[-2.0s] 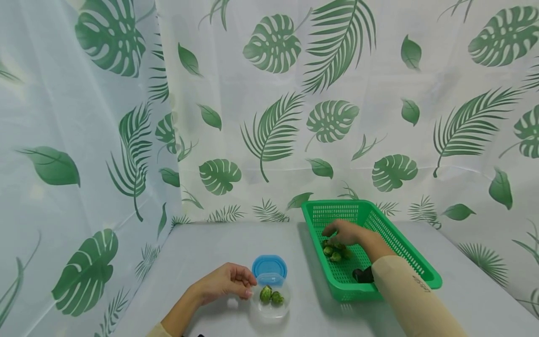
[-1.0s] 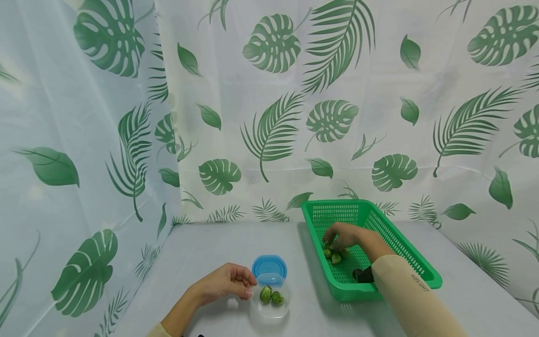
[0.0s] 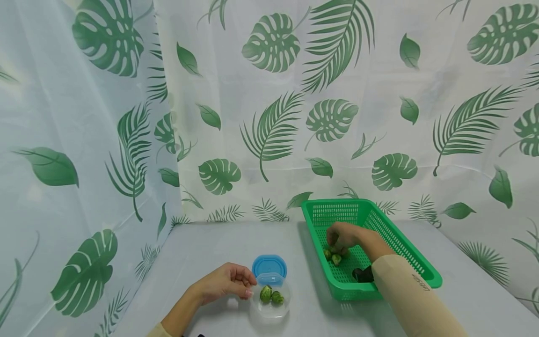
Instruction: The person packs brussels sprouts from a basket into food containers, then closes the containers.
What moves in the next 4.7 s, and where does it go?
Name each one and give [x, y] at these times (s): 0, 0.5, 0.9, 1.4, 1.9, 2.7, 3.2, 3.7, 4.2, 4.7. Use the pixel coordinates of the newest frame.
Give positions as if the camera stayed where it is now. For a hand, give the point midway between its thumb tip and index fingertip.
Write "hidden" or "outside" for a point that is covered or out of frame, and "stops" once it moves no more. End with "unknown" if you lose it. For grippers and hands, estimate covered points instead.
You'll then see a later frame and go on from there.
dark green brussels sprout: [332, 243] [330, 241] [329, 235] [328, 223] [327, 213] [318, 204] [304, 200] [292, 202] [281, 208] [276, 218]
right hand: [341, 248] [337, 242] [334, 233] [332, 222] [332, 213] [321, 204] [311, 199] [301, 203] [291, 208] [286, 218]

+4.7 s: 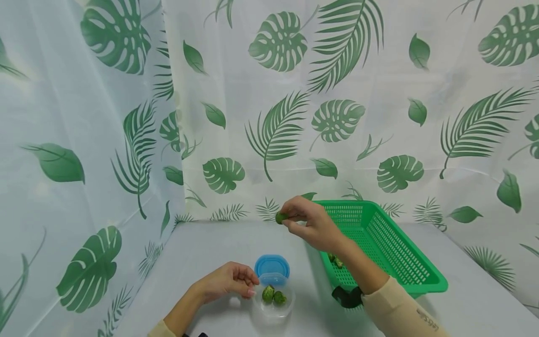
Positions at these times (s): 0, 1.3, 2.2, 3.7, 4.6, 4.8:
dark green brussels sprout: [280, 218] [279, 246] [276, 264] [269, 290] [266, 301] [266, 302]
right hand: [291, 218] [289, 247] [285, 262] [278, 291] [276, 298] [275, 299]

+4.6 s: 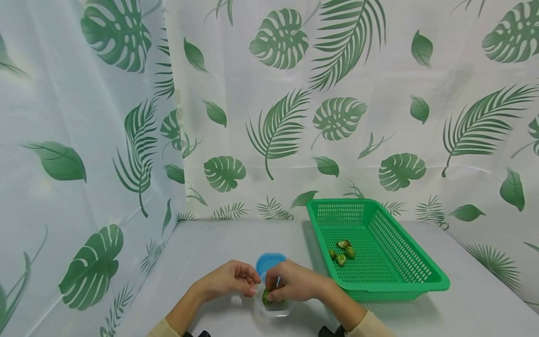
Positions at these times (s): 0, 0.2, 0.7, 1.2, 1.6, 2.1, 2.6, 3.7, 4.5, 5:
right hand: [277, 296] [277, 297] [278, 296] [277, 291] [277, 284] [278, 263] [289, 245] [300, 226] [314, 213] [321, 212]

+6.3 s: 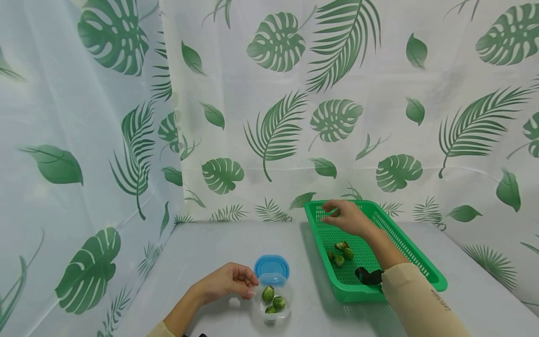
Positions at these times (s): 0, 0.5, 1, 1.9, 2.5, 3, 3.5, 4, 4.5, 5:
small light green brussels sprout: [331, 256] [331, 256] [331, 256] [331, 256] [331, 255] [331, 255] [331, 256] [332, 257] [333, 255] [329, 242]
right hand: [330, 214] [331, 221] [332, 232] [339, 250] [339, 253] [340, 253] [339, 254] [338, 255] [340, 254] [335, 244]

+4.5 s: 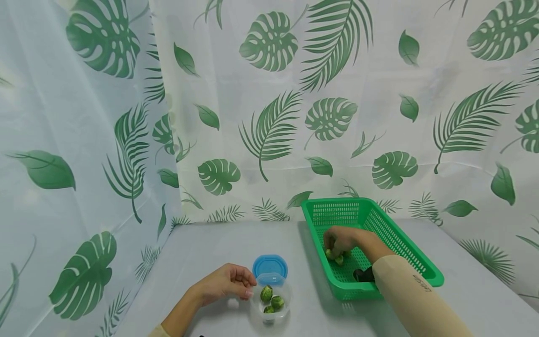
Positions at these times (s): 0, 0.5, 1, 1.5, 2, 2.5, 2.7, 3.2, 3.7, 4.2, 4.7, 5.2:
small light green brussels sprout: [330, 254] [326, 240] [326, 236] [324, 231] [321, 224] [318, 217] [316, 214] [310, 207] [303, 203] [292, 205] [283, 211] [278, 219]
right hand: [338, 252] [332, 243] [332, 235] [331, 230] [328, 224] [326, 216] [324, 213] [319, 207] [311, 203] [301, 207] [293, 212] [287, 221]

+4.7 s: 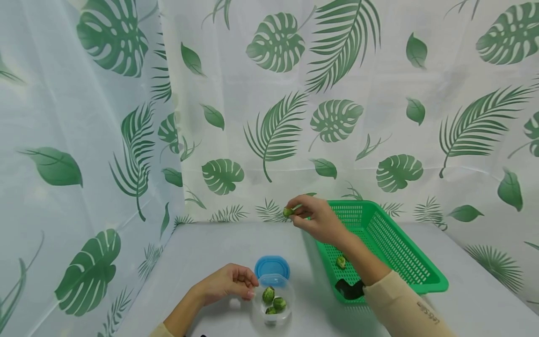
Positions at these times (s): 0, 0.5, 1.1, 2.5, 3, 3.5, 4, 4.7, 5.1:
small light green brussels sprout: [287, 213] [282, 221] [279, 232] [275, 252] [274, 257] [273, 263] [269, 276] [268, 286] [267, 290]
right hand: [297, 213] [291, 223] [287, 233] [284, 252] [282, 257] [281, 262] [278, 276] [276, 285] [276, 290]

